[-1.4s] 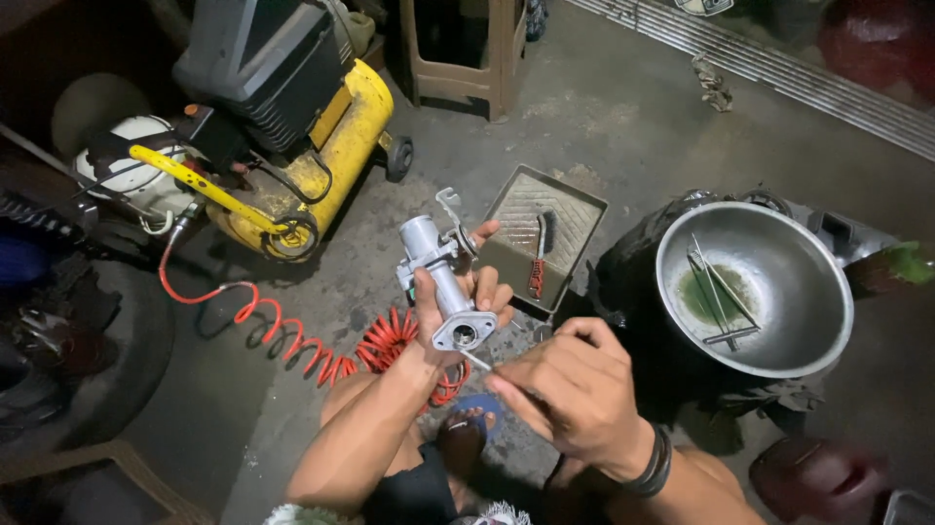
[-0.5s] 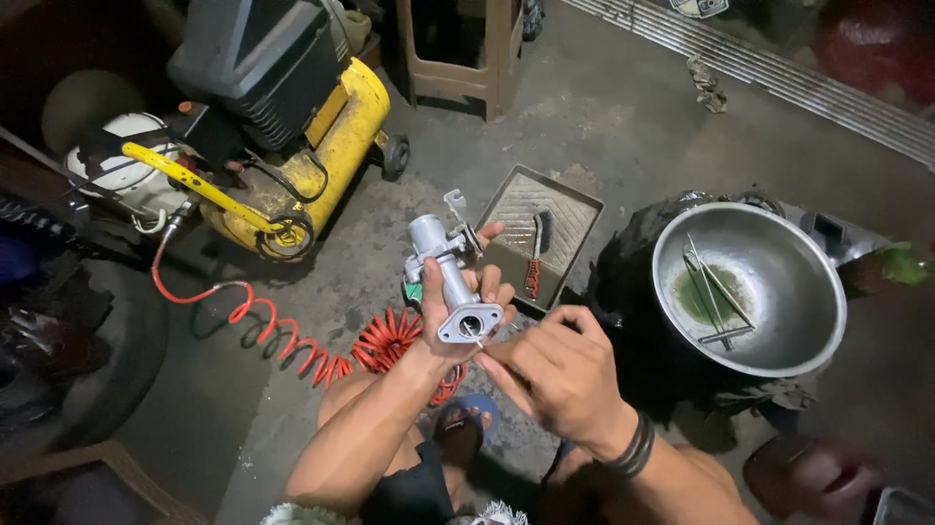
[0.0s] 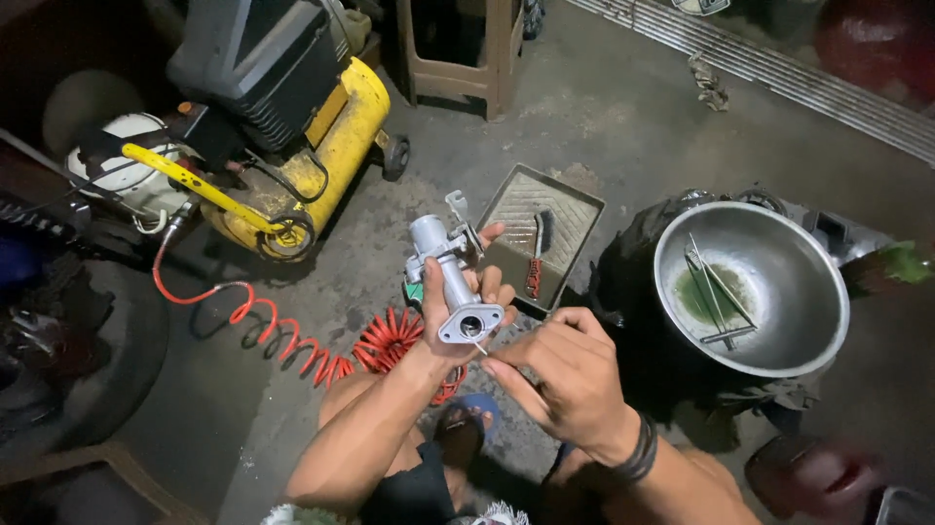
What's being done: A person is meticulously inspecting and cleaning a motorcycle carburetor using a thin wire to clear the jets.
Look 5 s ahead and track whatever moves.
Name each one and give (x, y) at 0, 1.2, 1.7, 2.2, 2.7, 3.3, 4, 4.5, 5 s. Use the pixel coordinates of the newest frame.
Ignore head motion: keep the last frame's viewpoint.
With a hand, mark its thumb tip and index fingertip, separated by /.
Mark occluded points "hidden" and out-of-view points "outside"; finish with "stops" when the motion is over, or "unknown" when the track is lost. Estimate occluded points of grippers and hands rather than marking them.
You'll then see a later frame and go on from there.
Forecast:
silver metal carburetor body: (450, 271) (482, 275) (483, 275) (485, 275) (487, 270) (523, 260) (677, 218) (628, 203) (588, 198)
thin white cotton swab: (482, 350) (520, 301) (518, 298) (530, 300) (523, 299) (582, 294) (841, 329) (753, 257) (657, 259)
left hand: (426, 257)/(498, 225) (464, 243)/(507, 285) (466, 239)/(502, 286) (463, 239)/(506, 293) (471, 240)/(509, 287) (519, 229)/(538, 273) (700, 207)/(708, 247) (650, 184)/(645, 217) (607, 179)/(601, 210)
right hand: (488, 362)/(500, 363) (526, 302)/(520, 298) (528, 300)/(518, 293) (537, 301)/(533, 298) (529, 297)/(522, 297) (600, 293)/(596, 286) (900, 340)/(899, 332) (764, 278)/(767, 273) (679, 263)/(685, 263)

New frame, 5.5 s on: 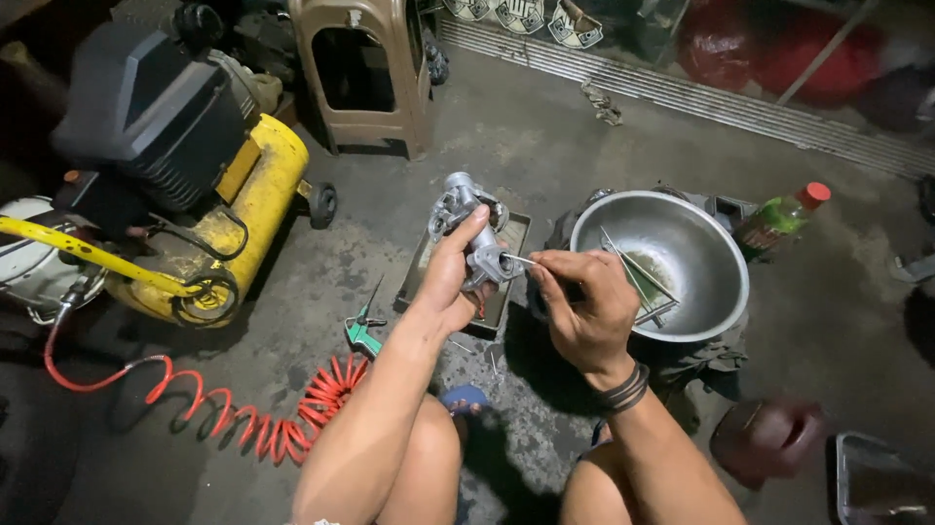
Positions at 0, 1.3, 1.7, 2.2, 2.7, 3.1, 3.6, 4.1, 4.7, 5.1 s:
silver metal carburetor body: (473, 229) (454, 220) (450, 221) (459, 226) (465, 228) (467, 229) (475, 235) (473, 233) (479, 236) (483, 234)
thin white cotton swab: (523, 261) (508, 287) (507, 300) (507, 296) (511, 303) (508, 297) (515, 296) (511, 299) (516, 309) (519, 308)
left hand: (482, 205)/(486, 230) (470, 217)/(474, 234) (468, 207)/(474, 234) (476, 219)/(487, 250) (478, 230)/(485, 208) (476, 226)/(493, 230) (484, 230)/(498, 233) (484, 231)/(493, 228) (493, 238)/(501, 232) (496, 238)/(507, 232)
right hand: (534, 265)/(539, 260) (520, 293)/(522, 287) (520, 310)/(522, 307) (520, 305)/(518, 308) (525, 307)/(527, 319) (520, 298)/(526, 313) (529, 297)/(534, 313) (523, 297)/(530, 316) (529, 310)/(533, 330) (528, 309)/(536, 326)

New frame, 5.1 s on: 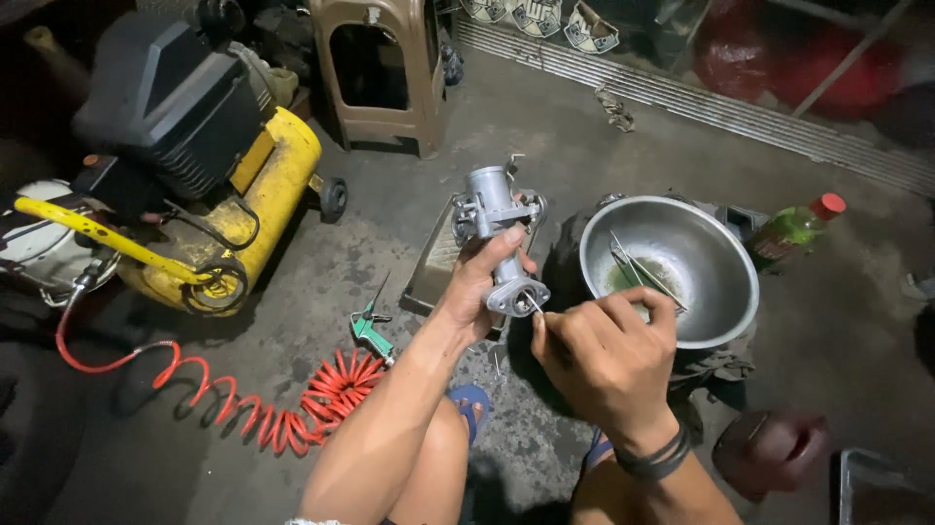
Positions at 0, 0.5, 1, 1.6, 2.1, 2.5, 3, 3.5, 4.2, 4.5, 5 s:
thin white cotton swab: (536, 306) (540, 306) (541, 307) (549, 311) (534, 281) (528, 284) (526, 301) (525, 314) (527, 303) (560, 300) (595, 266)
left hand: (513, 237)/(523, 233) (516, 238)/(524, 230) (519, 238)/(524, 226) (520, 237)/(528, 237) (523, 214)/(521, 231) (516, 211)/(514, 229) (506, 226)/(519, 226) (513, 239)/(523, 211) (500, 234)/(515, 234) (490, 231)/(508, 236) (542, 265)/(530, 246)
right hand: (545, 308)/(553, 325) (549, 310)/(560, 329) (551, 312)/(564, 333) (559, 317)/(570, 336) (544, 285)/(554, 293) (536, 287)/(547, 298) (541, 309)/(554, 321) (536, 320)/(548, 334) (542, 314)/(555, 320) (597, 299)/(600, 310) (643, 265)/(640, 267)

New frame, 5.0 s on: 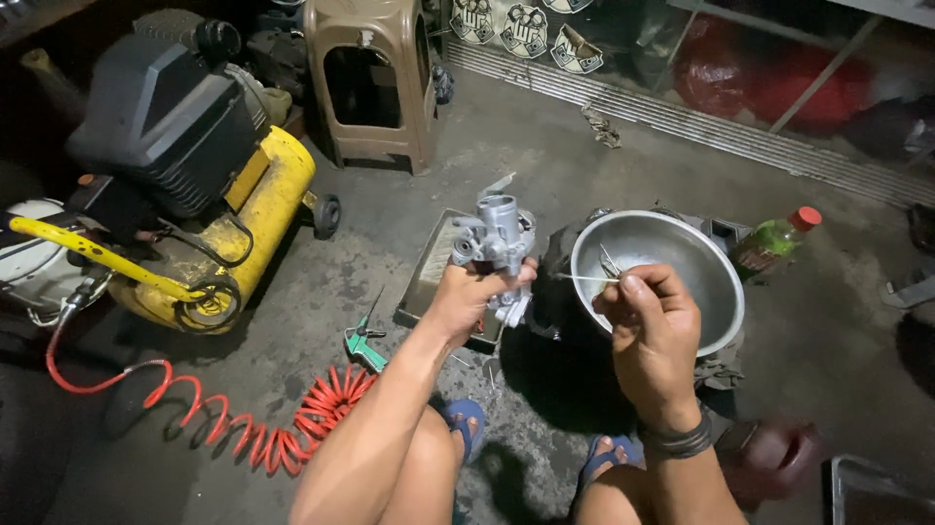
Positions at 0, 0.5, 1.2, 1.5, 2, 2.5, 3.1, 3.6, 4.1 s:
silver metal carburetor body: (500, 248) (504, 253) (531, 261) (530, 260) (513, 240) (513, 245) (517, 246) (511, 251) (513, 254)
thin white cotton swab: (587, 279) (599, 257) (577, 304) (604, 259) hidden hidden hidden hidden hidden
left hand: (536, 279)/(523, 260) (525, 270)/(506, 238) (553, 278)/(531, 238) (561, 276)/(533, 231) (546, 251)/(512, 223) (551, 257)/(520, 236) (553, 257)/(522, 234) (545, 261)/(510, 234) (543, 263)/(511, 233)
right hand: (633, 277)/(630, 279) (630, 277)/(639, 271) (555, 303)/(557, 284) (597, 278)/(603, 255) (690, 262)/(694, 257) (662, 268)/(666, 265) (722, 207)/(708, 218) (643, 299)/(638, 295) (631, 301)/(641, 299)

